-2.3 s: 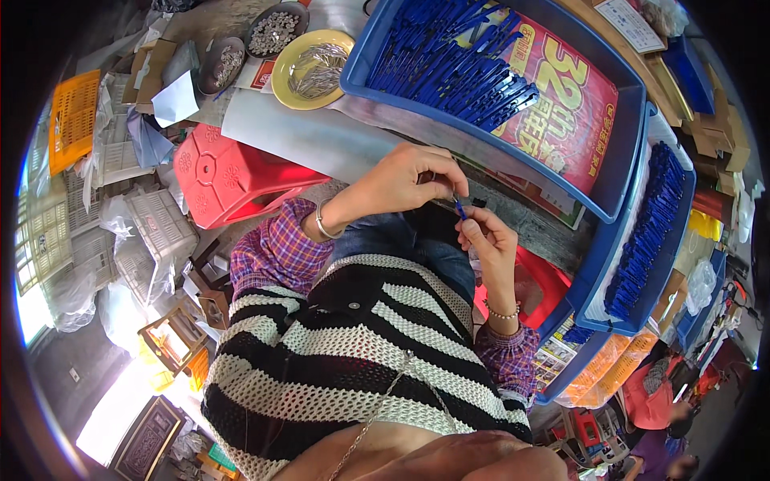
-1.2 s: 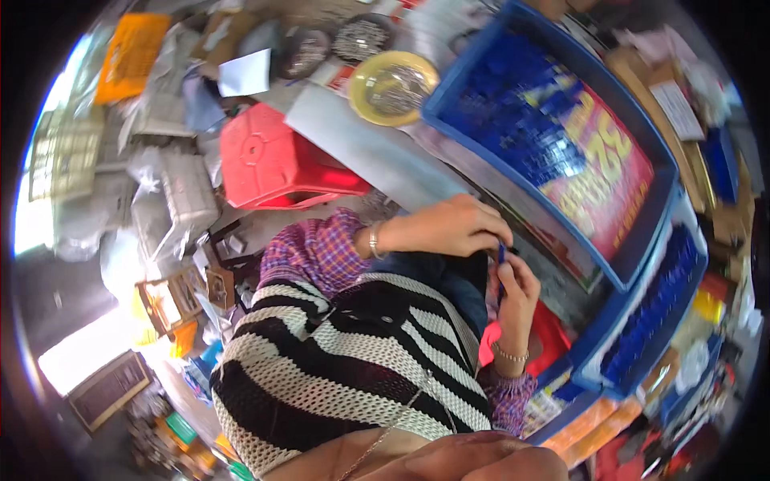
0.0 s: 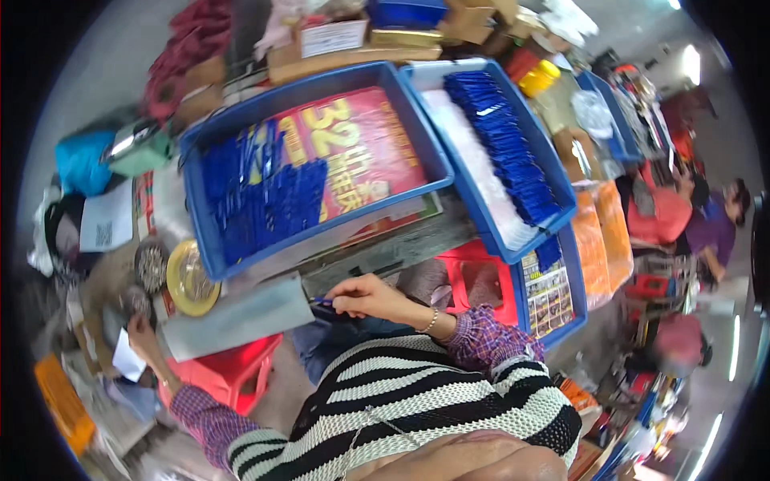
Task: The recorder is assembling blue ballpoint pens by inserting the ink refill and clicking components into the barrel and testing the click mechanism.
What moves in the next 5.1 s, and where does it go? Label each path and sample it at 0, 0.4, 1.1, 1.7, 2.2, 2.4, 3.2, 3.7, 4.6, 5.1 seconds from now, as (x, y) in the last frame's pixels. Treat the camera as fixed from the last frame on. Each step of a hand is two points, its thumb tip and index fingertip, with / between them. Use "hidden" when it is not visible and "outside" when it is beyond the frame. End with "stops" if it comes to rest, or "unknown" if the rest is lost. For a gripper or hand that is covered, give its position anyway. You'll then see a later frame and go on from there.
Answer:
blue pen barrel: (330, 303) (337, 307) (341, 306) (339, 306) (366, 296) (363, 299) (360, 302) (360, 296) (378, 280) (375, 282)
left hand: (141, 318)/(137, 314) (137, 313)/(134, 311) (134, 315)/(131, 309) (192, 295)/(193, 287) (328, 292)/(334, 288) (337, 299)/(342, 294) (340, 308)/(347, 303) (343, 303)/(349, 295) (348, 317)/(357, 301) (349, 304)/(348, 293)
right hand: (336, 304)/(328, 302) (343, 309)/(335, 308) (346, 308)/(338, 308) (345, 308)/(337, 301) (367, 303)/(361, 293) (366, 303)/(360, 295) (363, 308)/(359, 298) (366, 295)/(363, 289) (373, 289)/(364, 286) (370, 286)/(364, 283)

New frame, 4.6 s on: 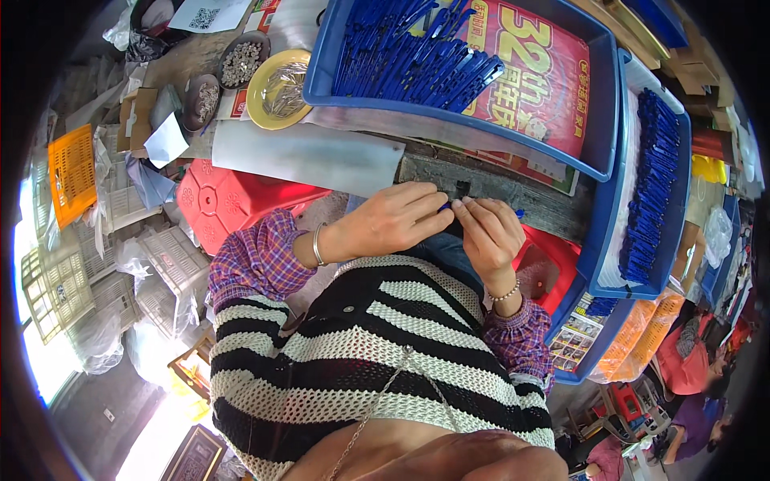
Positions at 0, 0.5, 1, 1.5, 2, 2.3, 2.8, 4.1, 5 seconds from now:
blue pen barrel: (479, 208) (476, 207) (429, 206) (297, 157) (302, 153) (300, 155) (301, 152) (410, 159) (410, 161)
small silver metal component: hidden hidden hidden hidden hidden (268, 57) (272, 79) (415, 162) (415, 163)
left hand: (424, 222)/(446, 214) (434, 211)/(441, 199) (417, 214)/(419, 204) (290, 158)/(300, 153) (300, 158)/(303, 151) (296, 161)/(299, 154) (297, 150)/(298, 145) (400, 165)/(404, 154) (396, 167)/(403, 158)
right hand: (466, 213)/(461, 203) (465, 207)/(464, 200) (439, 209)/(438, 197) (338, 145)/(323, 133) (286, 52)/(269, 60) (281, 50)/(274, 57) (282, 74)/(280, 69) (424, 161)/(417, 157) (420, 165)/(412, 162)

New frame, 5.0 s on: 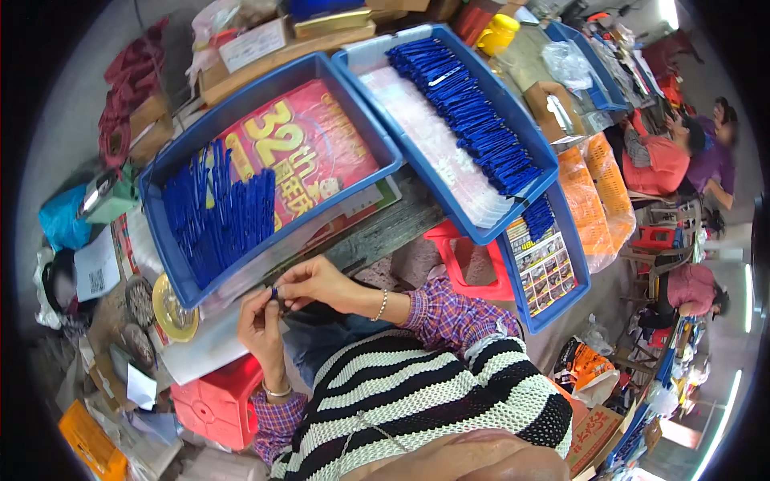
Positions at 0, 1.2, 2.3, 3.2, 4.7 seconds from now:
blue pen barrel: (274, 295) (291, 289) stops
left hand: (271, 305)/(269, 296) (289, 298)/(288, 287) stops
right hand: (280, 292)/(276, 294) (298, 287)/(296, 283) (297, 282)/(296, 286) (294, 286)/(293, 289) (294, 283)/(295, 278)

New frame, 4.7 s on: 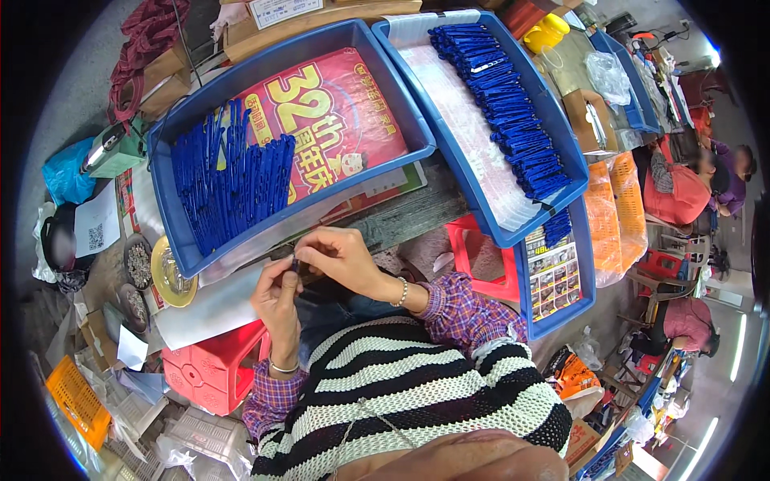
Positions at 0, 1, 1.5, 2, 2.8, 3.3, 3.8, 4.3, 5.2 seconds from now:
blue pen barrel: (295, 263) (297, 267) (300, 265) (312, 259) (224, 309) (236, 297) (301, 270) (302, 274) (534, 276)
left hand: (293, 271)/(292, 261) (293, 271)/(293, 261) (296, 270)/(295, 258) (308, 270)/(307, 259) (229, 307)/(228, 300) (258, 274)/(257, 270) (293, 275)/(295, 267) (295, 279)/(297, 273) (338, 294)/(341, 285)
right hand: (301, 259)/(303, 254) (303, 257)/(300, 248) (305, 254)/(302, 243) (320, 253)/(312, 246) (311, 262)/(312, 264) (309, 263)/(303, 262) (310, 272)/(306, 264) (307, 282)/(310, 271) (536, 278)/(528, 273)

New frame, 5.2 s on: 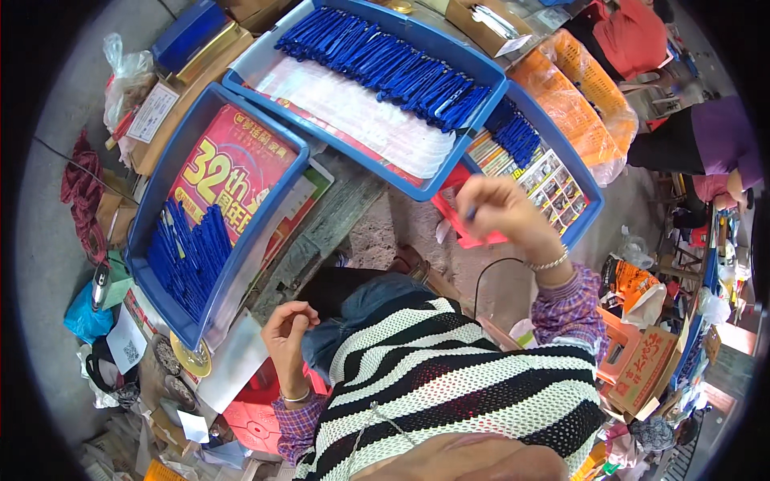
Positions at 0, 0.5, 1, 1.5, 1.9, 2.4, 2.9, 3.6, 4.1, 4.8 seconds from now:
blue pen barrel: (470, 214) (540, 180) (534, 159) hidden hidden hidden hidden hidden hidden hidden
left hand: (303, 314)/(304, 306) (325, 310)/(327, 301) (339, 308)/(342, 300) (348, 314)/(351, 306) (358, 330)/(361, 322) outside outside outside outside (343, 419)/(348, 397)
right hand: (471, 216)/(464, 214) (536, 162)/(536, 162) (538, 148)/(542, 145) (533, 165)/(535, 157) (535, 159)/(530, 149) (581, 444)/(561, 451) (581, 479)/(573, 468) (574, 455)/(562, 456) (567, 439)/(551, 446) (484, 351)/(481, 344)

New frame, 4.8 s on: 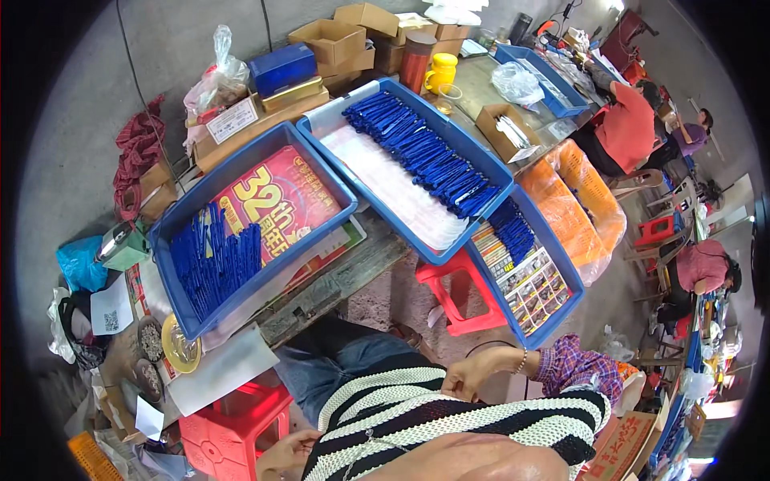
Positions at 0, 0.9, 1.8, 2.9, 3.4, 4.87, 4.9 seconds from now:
left hand: (316, 455)/(324, 436) (335, 422)/(337, 420) (193, 358)/(193, 349) (209, 365)/(206, 362) (225, 359)/(223, 355) (244, 356)/(243, 350) (243, 355)/(243, 349)
right hand: (466, 406)/(464, 399) (409, 341)/(402, 338) (287, 255)/(279, 259) (236, 205)/(213, 211) (236, 230)/(218, 233) (220, 245)/(217, 246) (218, 245)/(215, 246)

